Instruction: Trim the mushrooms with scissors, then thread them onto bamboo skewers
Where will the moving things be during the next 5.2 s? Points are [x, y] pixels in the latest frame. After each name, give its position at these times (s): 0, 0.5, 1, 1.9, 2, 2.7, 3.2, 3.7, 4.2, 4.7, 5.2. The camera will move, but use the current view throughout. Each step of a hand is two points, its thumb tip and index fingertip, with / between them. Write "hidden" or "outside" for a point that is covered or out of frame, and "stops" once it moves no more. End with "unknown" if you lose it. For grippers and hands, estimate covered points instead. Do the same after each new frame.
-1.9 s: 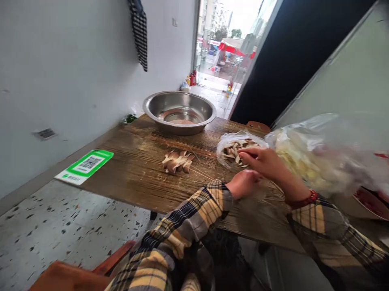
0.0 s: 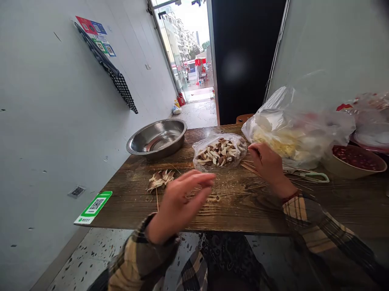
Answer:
bamboo skewer: [258, 167] [251, 177] [248, 178] [243, 180] [243, 180] [245, 181] [245, 187] [248, 185] [252, 181] [251, 183] [246, 187]
oyster mushroom piece: hidden hidden [209, 154] [217, 156] [218, 157] [223, 159] [222, 157] [227, 156] [235, 150] [231, 152] [224, 159]
left hand: [211, 188]/[218, 178] [210, 150]/[212, 147] [211, 155]/[212, 155] [220, 156]/[218, 156] [220, 156]/[218, 156] [222, 159]/[221, 159] [219, 157]/[218, 157] [223, 159]/[223, 159] [219, 163]/[221, 157] [214, 153]/[216, 152] [214, 154]/[214, 151]
right hand: [250, 151]/[247, 150] [236, 148]/[235, 148] [231, 157]/[229, 159] [227, 165]/[221, 159] [227, 165]/[222, 159] [226, 162]/[225, 167] [225, 163]/[222, 165] [227, 162]/[224, 164] [235, 154]/[233, 155] [232, 157]/[230, 158] [227, 165]/[223, 166]

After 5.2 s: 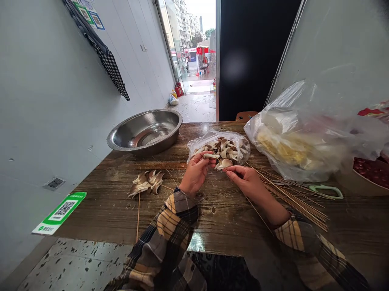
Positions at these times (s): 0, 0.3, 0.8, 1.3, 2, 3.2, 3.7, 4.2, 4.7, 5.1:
bamboo skewer: [249, 201] [249, 201] [250, 202] [250, 202] [250, 203] [248, 200] [258, 194] [256, 195] [250, 196] [247, 197]
oyster mushroom piece: [224, 164] [224, 165] [225, 166] [224, 166] [226, 166] [224, 165] [240, 155] [237, 156] [228, 164] [225, 169]
oyster mushroom piece: [210, 156] [213, 156] [210, 157] [210, 158] [210, 161] [219, 163] [221, 163] [224, 162] [226, 162] [221, 167]
oyster mushroom piece: hidden hidden hidden hidden hidden hidden hidden [220, 162] [207, 157] [206, 157]
left hand: [212, 158]/[212, 153] [211, 156]/[212, 152] [214, 161]/[211, 154] [212, 158]/[209, 155] [219, 163]/[212, 155] [220, 161]/[219, 166] [206, 154]/[208, 154] [221, 171]/[225, 169] [210, 158]/[207, 156] [208, 157]/[207, 155]
right hand: [227, 173]/[222, 172] [227, 174]/[222, 173] [226, 174]/[222, 175] [226, 175]/[221, 175] [227, 174]/[223, 174] [227, 173]/[222, 175] [242, 161]/[238, 159] [238, 163]/[233, 162] [230, 171]/[225, 171] [227, 176]/[222, 176]

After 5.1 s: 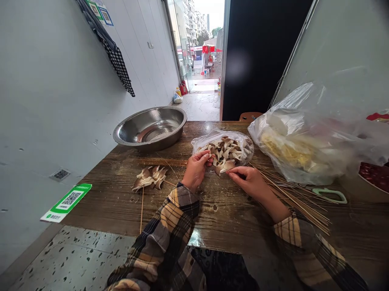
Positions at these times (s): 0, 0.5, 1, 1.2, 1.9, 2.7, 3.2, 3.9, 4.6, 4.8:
oyster mushroom piece: [228, 167] [228, 167] [229, 167] [228, 167] [228, 167] [236, 159] [232, 164] [228, 169] [229, 166] [229, 166]
oyster mushroom piece: [210, 154] [210, 155] [212, 154] [213, 154] [219, 161] [224, 160] [227, 160] [224, 165] stops
oyster mushroom piece: hidden hidden hidden hidden hidden [218, 156] [209, 152] [211, 155] [216, 158] [219, 159]
left hand: [212, 155]/[211, 153] [212, 154]/[210, 155] [214, 154]/[209, 153] [215, 155]/[208, 151] [223, 162]/[218, 155] [218, 165]/[221, 160] [214, 158]/[209, 153] [210, 153]/[207, 153] [219, 158]/[215, 157] [220, 160]/[217, 158]
right hand: [230, 175]/[225, 175] [231, 174]/[225, 174] [231, 174]/[226, 174] [231, 174]/[226, 174] [230, 173]/[226, 175] [238, 165]/[233, 165] [233, 169]/[228, 169] [230, 174]/[225, 175] [231, 172]/[226, 173] [231, 171]/[227, 172]

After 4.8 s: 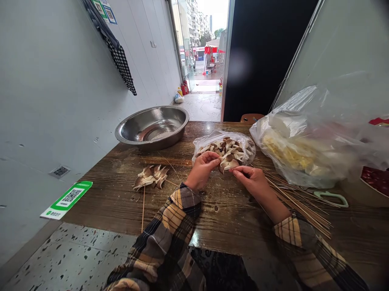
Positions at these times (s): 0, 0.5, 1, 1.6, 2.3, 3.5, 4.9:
oyster mushroom piece: [232, 167] [241, 159] [237, 162] [232, 166] [229, 170] [228, 169] [227, 165]
oyster mushroom piece: hidden hidden [211, 155] [210, 153] [214, 156] [217, 160] [218, 156]
left hand: [222, 160]/[220, 158] [206, 156]/[209, 152] [211, 162]/[214, 161] [209, 154]/[208, 153] [213, 156]/[211, 155] [219, 160]/[216, 163] [221, 157]/[223, 157]
right hand: [234, 172]/[229, 173] [242, 165]/[238, 164] [239, 167]/[234, 167] [234, 172]/[229, 172] [232, 175]/[227, 176] [230, 175]/[226, 177] [230, 174]/[224, 170]

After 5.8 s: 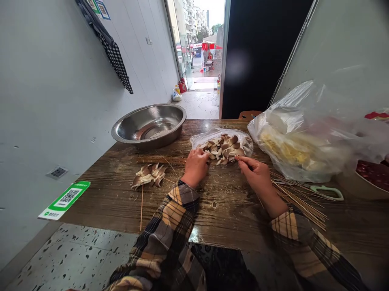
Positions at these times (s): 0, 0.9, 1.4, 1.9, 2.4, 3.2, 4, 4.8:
bamboo skewer: [255, 192] [247, 193] [247, 193] [248, 193] [248, 193] [248, 193] [257, 191] [253, 190]
oyster mushroom piece: [237, 154] [225, 163] [226, 164] [226, 163] [226, 163] [226, 163] [239, 152] [233, 155]
left hand: [205, 160]/[210, 159] [201, 151]/[200, 145] [206, 150]/[202, 150] [206, 149]/[203, 150] [209, 152]/[207, 151] [209, 149]/[213, 151] [214, 155]/[215, 155] [216, 162]/[217, 164]
right hand: [240, 162]/[234, 158] [230, 173]/[223, 170] [230, 172]/[224, 170] [230, 172]/[224, 170] [231, 172]/[224, 170] [230, 171]/[224, 169] [242, 161]/[237, 156] [238, 163]/[232, 160]

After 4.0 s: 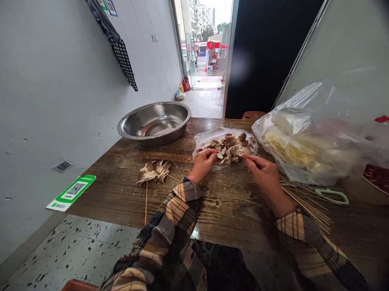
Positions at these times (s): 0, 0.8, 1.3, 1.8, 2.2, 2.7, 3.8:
bamboo skewer: [261, 191] [257, 190] [255, 190] [252, 191] stops
oyster mushroom piece: [243, 152] [237, 154] [236, 156] [230, 162] stops
oyster mushroom piece: hidden [218, 151] [209, 147] [210, 144] [211, 146] [213, 147] [215, 146]
left hand: [218, 154]/[219, 154] [220, 161]/[220, 163] [209, 146]/[206, 146] [210, 147]/[206, 146] [208, 145]/[207, 147] [212, 147]/[211, 150] [214, 150]/[214, 148]
right hand: [247, 160]/[242, 156] [243, 162]/[237, 159] [240, 165]/[235, 162] [236, 170]/[230, 168] stops

